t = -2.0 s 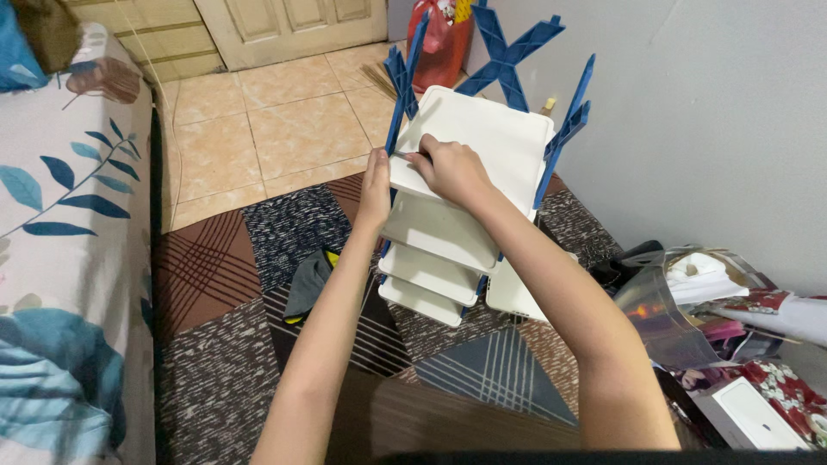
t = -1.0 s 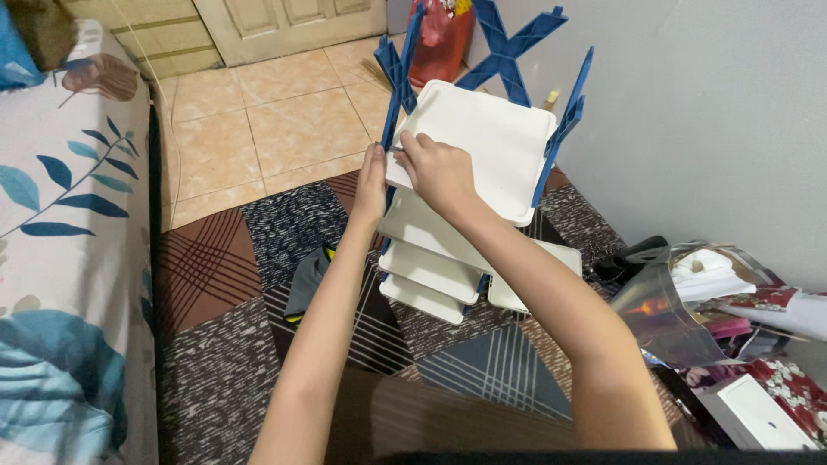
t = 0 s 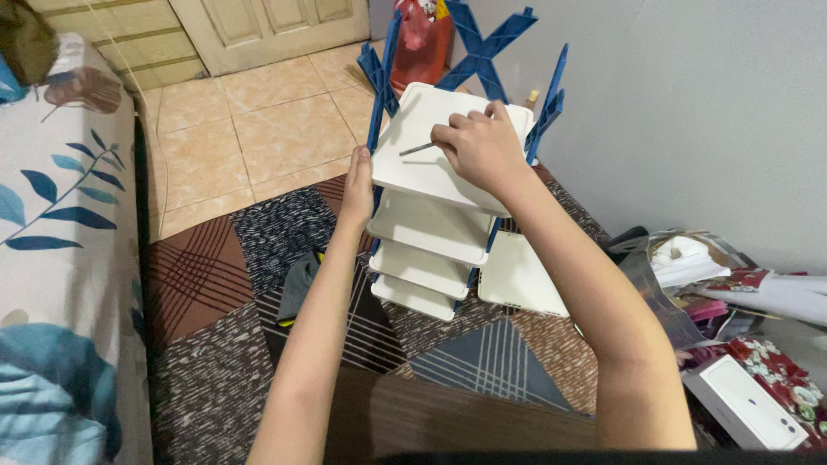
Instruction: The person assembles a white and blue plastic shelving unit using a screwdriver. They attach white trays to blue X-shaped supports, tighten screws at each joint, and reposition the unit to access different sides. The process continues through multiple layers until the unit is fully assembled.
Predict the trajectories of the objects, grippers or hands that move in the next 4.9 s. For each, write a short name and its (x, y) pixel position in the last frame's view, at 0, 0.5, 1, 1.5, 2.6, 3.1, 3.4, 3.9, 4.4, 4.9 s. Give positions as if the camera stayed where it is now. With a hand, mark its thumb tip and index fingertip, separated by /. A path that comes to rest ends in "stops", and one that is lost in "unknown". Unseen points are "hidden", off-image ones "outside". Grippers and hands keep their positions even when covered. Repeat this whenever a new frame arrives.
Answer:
black-handled screwdriver: (433, 145) (448, 134) (440, 105) (428, 119) (425, 119) (417, 116) (421, 120) (411, 119) (418, 121) (419, 121)
left hand: (364, 151)/(381, 150) (365, 154)/(380, 154) (370, 157)/(384, 152) (368, 159)/(383, 151) (372, 155)/(386, 151) (393, 121)/(386, 115) (391, 136)/(391, 124) stops
right hand: (438, 144)/(439, 140) (457, 129)/(447, 132) (442, 103)/(449, 101) (427, 121)/(433, 116) (425, 125)/(432, 117) (422, 129)/(423, 109) (415, 127)/(432, 122) (414, 126)/(421, 116) (410, 122)/(424, 123) (418, 129)/(424, 117)

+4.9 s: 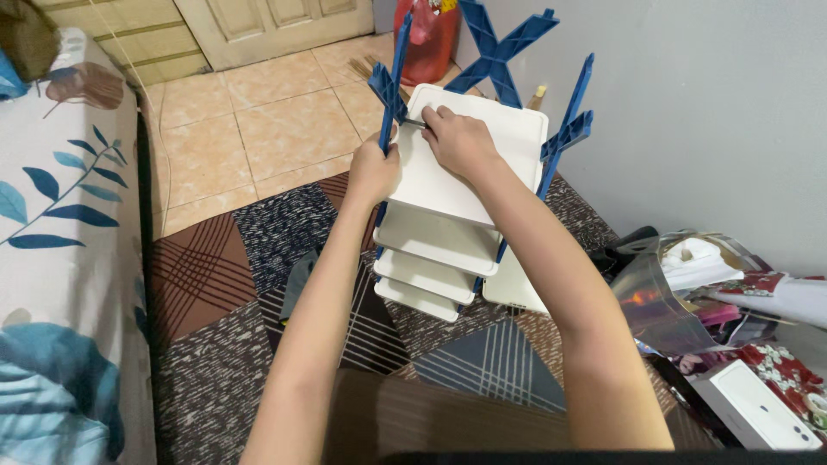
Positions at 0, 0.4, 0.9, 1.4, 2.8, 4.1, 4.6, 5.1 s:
black-handled screwdriver: (425, 125) (423, 126) (424, 122) (424, 126) (409, 166) (398, 151) stops
blue X-shaped plastic support: (392, 90) (391, 91) (395, 94) (394, 92) (378, 87) (387, 84) (380, 85) (360, 81)
left hand: (393, 146)/(391, 128) (393, 146)/(393, 129) (396, 147)/(394, 129) (395, 144)/(395, 126) (382, 174)/(360, 145) (391, 171)/(373, 140) (390, 170)/(372, 140) (366, 156)/(364, 144)
right hand: (424, 134)/(430, 122) (427, 135)/(428, 125) (427, 134)/(427, 121) (423, 126)/(426, 122) (411, 174)/(409, 160) (402, 162)/(387, 138) (406, 162)/(389, 143) (373, 155)/(375, 149)

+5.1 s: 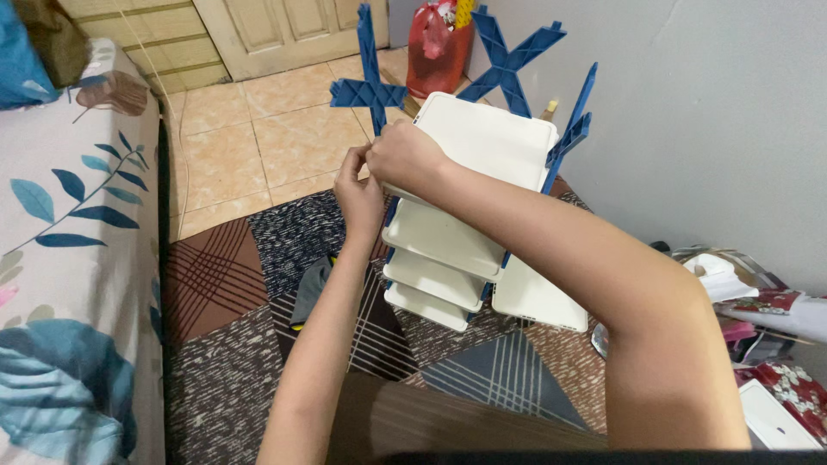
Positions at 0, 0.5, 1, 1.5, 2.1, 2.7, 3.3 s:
black-handled screwdriver: (408, 155) (410, 151) (403, 162) (421, 158) (445, 152) (473, 155) (517, 174)
blue X-shaped plastic support: (373, 94) (381, 89) (394, 91) (420, 107) (421, 139) (358, 94) (592, 172)
left hand: (378, 165)/(376, 154) (378, 156)/(374, 139) (380, 158)/(378, 149) (380, 157)/(385, 144) (388, 139)/(391, 130) (304, 147)/(301, 143) (511, 226)/(510, 215)
right hand: (384, 164)/(386, 159) (420, 152)/(413, 148) (403, 174)/(396, 159) (386, 155)/(389, 156) (463, 164)/(444, 151) (481, 169)/(479, 153) (647, 241)/(649, 225)

